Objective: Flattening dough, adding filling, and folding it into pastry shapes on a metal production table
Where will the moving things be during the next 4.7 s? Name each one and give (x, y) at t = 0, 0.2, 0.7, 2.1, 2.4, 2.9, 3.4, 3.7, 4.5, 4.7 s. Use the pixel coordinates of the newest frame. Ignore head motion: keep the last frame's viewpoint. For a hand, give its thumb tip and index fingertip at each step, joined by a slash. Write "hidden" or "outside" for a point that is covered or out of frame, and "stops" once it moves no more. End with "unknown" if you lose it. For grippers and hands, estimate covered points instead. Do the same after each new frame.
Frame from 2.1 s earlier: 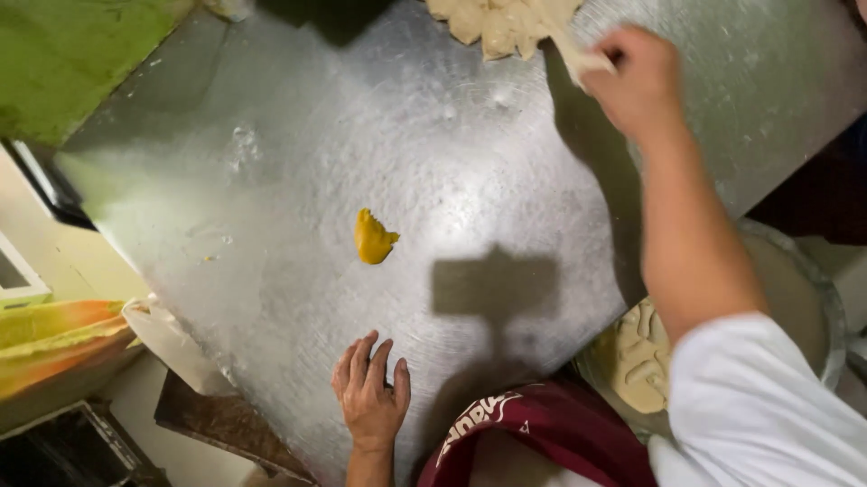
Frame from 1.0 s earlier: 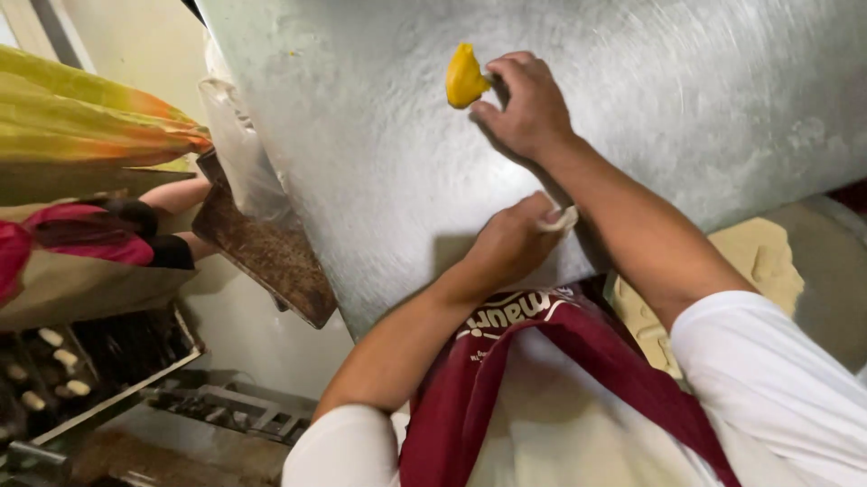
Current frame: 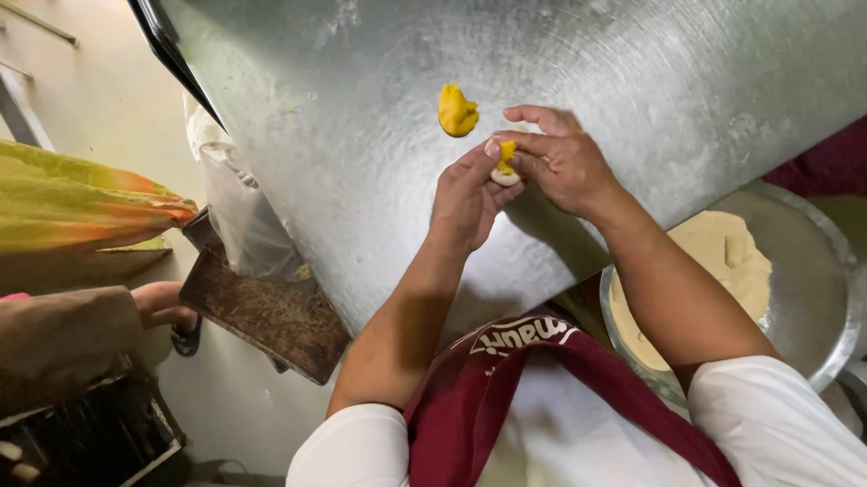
pale dough piece: (507, 165) (533, 160) (566, 196) (554, 213) (563, 209) (573, 212) (577, 225) (579, 229) hidden hidden
small bit of yellow filling: (507, 154) (527, 171) (564, 199) hidden hidden hidden hidden hidden hidden hidden
left hand: (491, 146)/(500, 140) (521, 165)/(519, 143) (573, 220)/(554, 179) (593, 283)/(581, 240) (581, 279)/(572, 239) (573, 223)/(563, 196) (572, 249)/(565, 212) (578, 262)/(571, 233) (442, 293)/(449, 285) (445, 303)/(455, 296)
right hand: (512, 153)/(502, 132) (560, 152)/(547, 126) (581, 209)/(580, 189) (555, 183)/(548, 185) (580, 256)/(578, 239) (587, 220)/(586, 193) (581, 227)/(578, 215) (587, 237)/(580, 227) (524, 277)/(542, 216) unknown

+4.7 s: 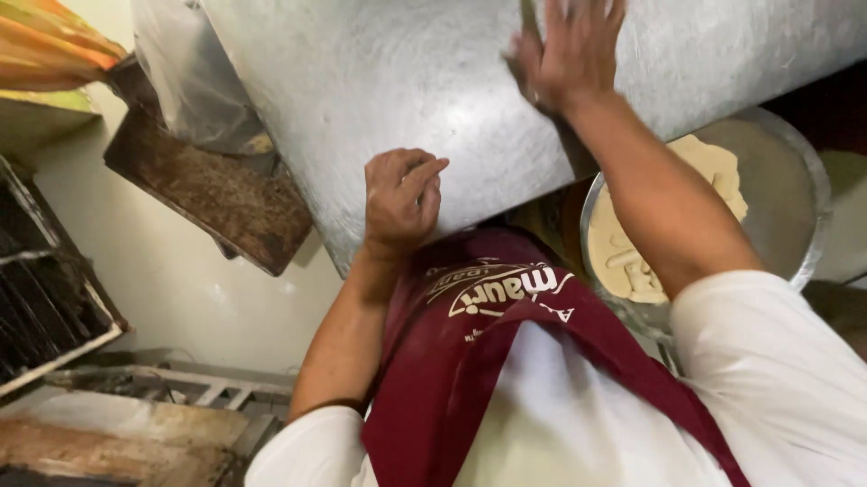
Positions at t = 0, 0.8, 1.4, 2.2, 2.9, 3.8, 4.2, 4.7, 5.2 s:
pale dough piece: hidden hidden outside (575, 95) outside (572, 24) (618, 31) (603, 22) (609, 23)
small bit of yellow filling: hidden hidden hidden hidden outside (579, 20) hidden hidden hidden
left hand: (424, 173)/(439, 163) (497, 21)/outside (495, 5)/outside (567, 83)/(559, 53) outside (589, 58)/outside (595, 35)/(602, 23) (616, 104)/(614, 47) (614, 123)/(615, 72)

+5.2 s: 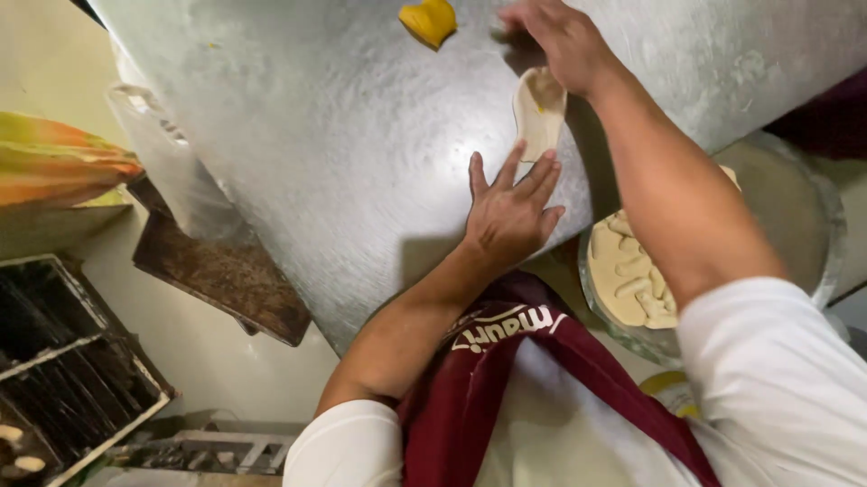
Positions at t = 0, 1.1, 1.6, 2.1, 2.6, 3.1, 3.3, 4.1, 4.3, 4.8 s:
pale dough piece: (539, 115) (553, 143) (548, 130) (525, 158) (531, 161) (538, 163) (693, 247) hidden hidden hidden
left hand: (564, 203)/(555, 156) (543, 136)/(548, 102) (531, 188)/(535, 149) (523, 195)/(524, 172) (444, 228)/(441, 213) (457, 237)/(456, 226) (467, 221)/(465, 211) (479, 100)/(467, 77) (470, 99)/(460, 75) (444, 128)/(439, 98)
right hand: (510, 20)/(502, 34) (558, 121)/(552, 101) (546, 160)/(545, 151) (552, 148)/(545, 151) (479, 169)/(504, 108) (538, 188)/(537, 139) (700, 258)/(712, 227) outside outside (540, 114)/(528, 99)

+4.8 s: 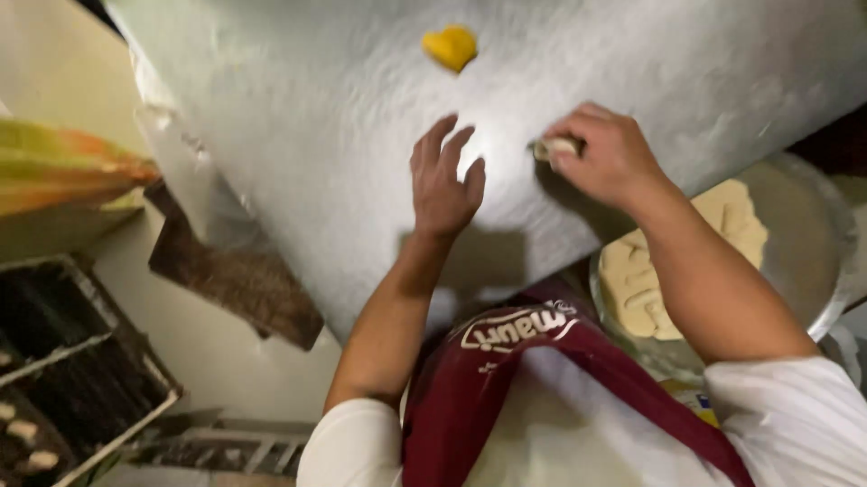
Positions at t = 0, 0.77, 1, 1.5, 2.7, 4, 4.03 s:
pale dough piece: (555, 149) (543, 169) (409, 104) (481, 146) (550, 154) (560, 131) (555, 130)
small bit of yellow filling: hidden hidden (474, 52) (487, 133) hidden (580, 134) (578, 133)
left hand: (471, 164)/(467, 136) (551, 153)/(549, 164) (442, 87)/(437, 65) (464, 121)/(491, 127) (572, 157)/(580, 127) (560, 221)/(567, 180) (555, 222)/(564, 183)
right hand: (564, 154)/(553, 139) (483, 57)/(483, 12) (466, 53)/(461, 39) (500, 131)/(488, 111) (577, 137)/(582, 103) (573, 205)/(573, 177) (575, 206)/(576, 181)

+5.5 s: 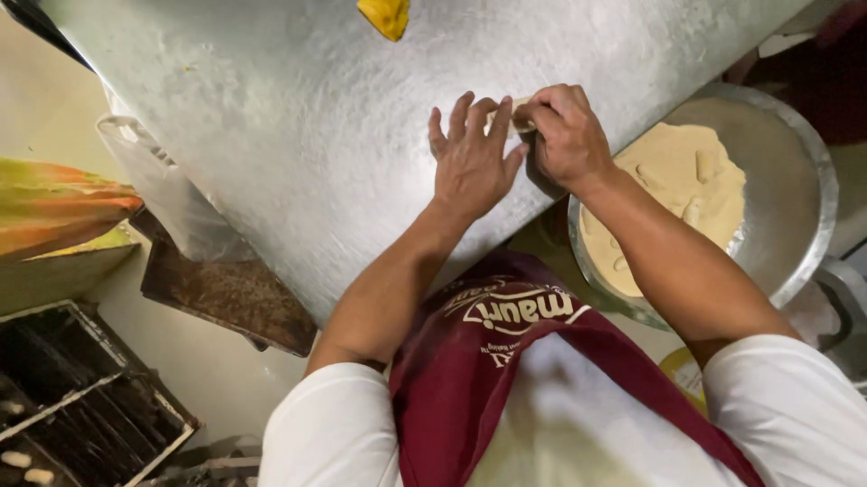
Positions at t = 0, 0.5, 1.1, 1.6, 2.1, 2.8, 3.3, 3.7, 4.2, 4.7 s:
pale dough piece: (522, 114) (491, 131) (460, 149) (612, 130) (612, 130) hidden hidden hidden hidden hidden
heap of dough rolls in crumbs: (667, 200) (667, 200) (667, 200) (689, 187) (674, 176) (671, 175) (669, 178) (658, 180) (662, 192) (680, 185)
left hand: (522, 141)/(507, 105) (476, 159)/(467, 136) (489, 160)/(472, 131) (631, 197)/(605, 203) (649, 183)/(653, 190) (617, 167)/(596, 167) (626, 159)/(617, 163) (618, 180)/(598, 190) (616, 219)/(615, 215) (656, 232)/(646, 228)
right hand: (523, 113)/(519, 108) (468, 107)/(486, 64) (518, 157)/(524, 108) (769, 195)/(758, 200) (753, 221)/(730, 222) (746, 163)/(745, 155) (716, 164)/(708, 153) (719, 162)/(719, 169) (732, 217)/(733, 226) (695, 249)/(681, 229)

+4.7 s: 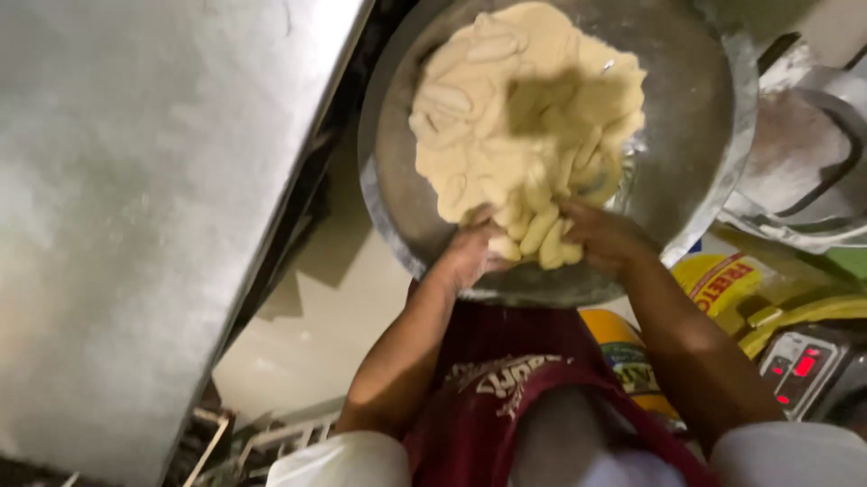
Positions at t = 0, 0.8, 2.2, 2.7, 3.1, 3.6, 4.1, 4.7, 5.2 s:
heap of dough rolls in crumbs: (526, 135) (526, 143) (426, 230) stops
left hand: (499, 219)/(498, 206) (536, 201)/(501, 180) unknown
right hand: (553, 229)/(540, 196) (564, 187)/(569, 183) (341, 345)/(354, 319) outside unknown

